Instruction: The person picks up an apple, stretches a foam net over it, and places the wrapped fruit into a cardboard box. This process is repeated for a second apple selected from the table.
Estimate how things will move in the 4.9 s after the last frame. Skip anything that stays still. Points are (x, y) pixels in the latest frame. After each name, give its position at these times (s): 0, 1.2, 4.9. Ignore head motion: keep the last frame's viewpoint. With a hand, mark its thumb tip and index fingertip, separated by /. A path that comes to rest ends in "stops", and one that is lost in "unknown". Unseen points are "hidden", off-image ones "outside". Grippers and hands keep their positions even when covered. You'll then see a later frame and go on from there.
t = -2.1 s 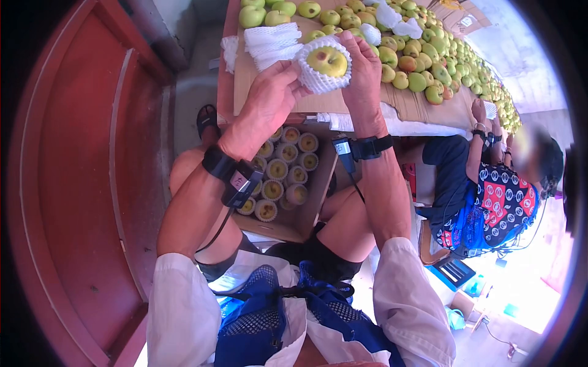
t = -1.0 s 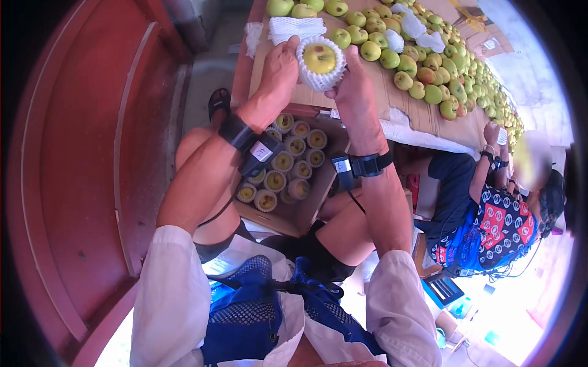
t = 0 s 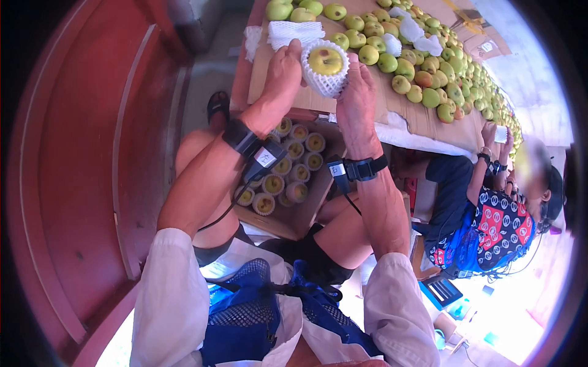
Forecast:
white foam net: (325, 74) (322, 60) hidden
left hand: (298, 40)/(312, 52) (327, 52)/(330, 41) unknown
right hand: (358, 58)/(343, 61) (360, 54)/(350, 49) unknown

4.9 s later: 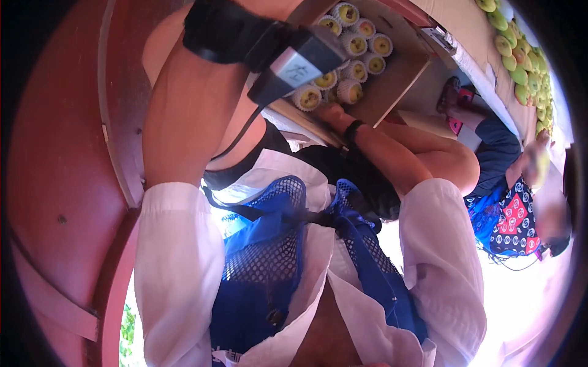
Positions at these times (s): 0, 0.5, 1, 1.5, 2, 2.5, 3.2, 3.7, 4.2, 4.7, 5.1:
white foam net: hidden hidden hidden outside hidden outside outside outside (481, 2) (493, 20) (497, 24)

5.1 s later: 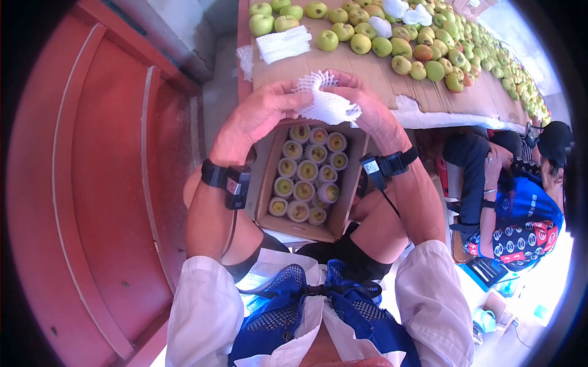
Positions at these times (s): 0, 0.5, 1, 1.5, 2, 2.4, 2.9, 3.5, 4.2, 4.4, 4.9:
white foam net: (324, 98) (309, 103) (314, 93) (322, 81) (313, 87) (315, 90) (324, 85) (322, 89) (300, 82) (299, 87) (308, 89)
left hand: (304, 95)/(311, 88) (302, 92)/(305, 82) (304, 85)/(295, 80) (309, 85)/(310, 78) (308, 88)/(300, 80) (300, 88)/(287, 86) (293, 70)/(305, 80) (298, 82)/(310, 82) (279, 73)/(293, 64) (283, 76)/(295, 65) (276, 76)/(293, 65)
right hand: (325, 88)/(313, 83) (317, 92)/(308, 86) (318, 86)/(324, 80) (331, 75)/(330, 72) (323, 79)/(327, 76) (323, 85)/(325, 77) (328, 83)/(332, 73) (328, 88)/(332, 73) (332, 69)/(312, 78) (324, 76)/(310, 82) (331, 74)/(314, 73)

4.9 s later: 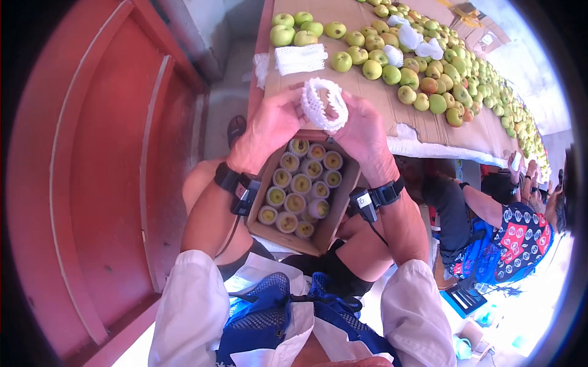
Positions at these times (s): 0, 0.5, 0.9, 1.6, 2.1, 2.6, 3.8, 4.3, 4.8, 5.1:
white foam net: (323, 105) (324, 112) (295, 89) (270, 78) (269, 76) (267, 72) (289, 117) (287, 119) (290, 121) (296, 123)
green apple with brown blemish: (341, 61) (341, 61) (341, 61) (342, 75) (337, 85) (325, 89) (308, 83) (308, 86) stops
left hand: (296, 87)/(312, 80) (309, 96)/(325, 91) (274, 76)/(291, 66) (245, 67)/(267, 56) (245, 66)/(265, 56) (244, 64)/(264, 55) (308, 99)/(302, 71) (305, 104)/(299, 71) (307, 105)/(299, 74) (314, 107)/(304, 78)
right hand: (347, 94)/(331, 91) (341, 91)/(326, 88) (339, 78)/(340, 76) (338, 77)/(349, 63) (329, 96)/(338, 72) (315, 104)/(328, 78) (324, 91)/(320, 68) (329, 87)/(315, 71) (327, 86)/(313, 74) (328, 81)/(312, 76)

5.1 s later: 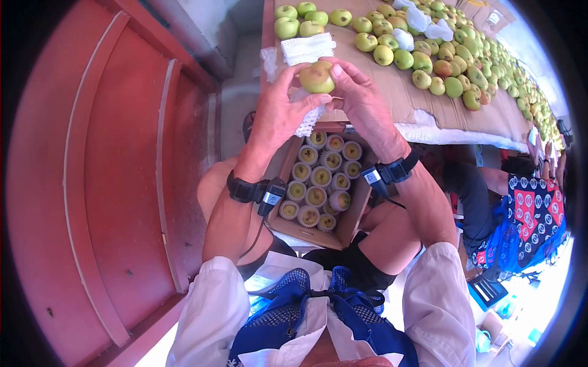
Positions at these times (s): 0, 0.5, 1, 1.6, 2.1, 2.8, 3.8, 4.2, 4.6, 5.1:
white foam net: (309, 115) (310, 112) (307, 102) (331, 77) (344, 77) (335, 81) (336, 80) (340, 78) (333, 85) (331, 81)
green apple with brown blemish: (317, 78) (314, 73) (295, 65) (231, 155) (212, 188) (230, 199) (231, 199) (231, 199) hidden hidden
left hand: (326, 97)/(312, 68) (324, 88)/(308, 64) (302, 72)/(294, 61) (199, 62)/(213, 49) (221, 190)/(214, 185) (236, 198)/(227, 202) (240, 210)/(242, 211) (203, 179)/(210, 184) (308, 95)/(310, 94) (320, 76)/(325, 73)
right hand: (338, 69)/(320, 65) (341, 66)/(325, 65) (307, 103)/(313, 88) (344, 77)/(341, 70) (354, 77)/(354, 70) (343, 80)/(344, 73) (345, 82)/(346, 73) (358, 79)/(351, 72) (357, 85)/(349, 73) (354, 83)/(345, 71)

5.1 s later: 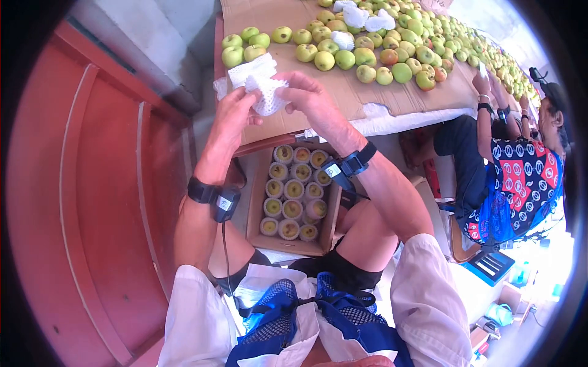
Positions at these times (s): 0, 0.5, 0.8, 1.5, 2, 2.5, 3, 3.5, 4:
white foam net: (266, 95) (262, 97) (254, 103) (261, 106) (263, 112) (269, 104) (276, 103) (273, 107) (247, 103)
left hand: (257, 92)/(263, 88) (255, 103)/(248, 92) (242, 101)/(237, 88) (253, 109)/(251, 90) (250, 108)/(256, 91) (254, 93)/(266, 87) (248, 89)/(270, 89) (246, 94)/(260, 80) (224, 94)/(235, 85)
right hand: (282, 90)/(275, 82) (285, 82)/(283, 70) (274, 87)/(267, 89) (272, 91)/(268, 86) (270, 98)/(264, 95) (282, 86)/(273, 84) (286, 82)/(269, 78) (291, 85)/(284, 82) (322, 69)/(331, 56)

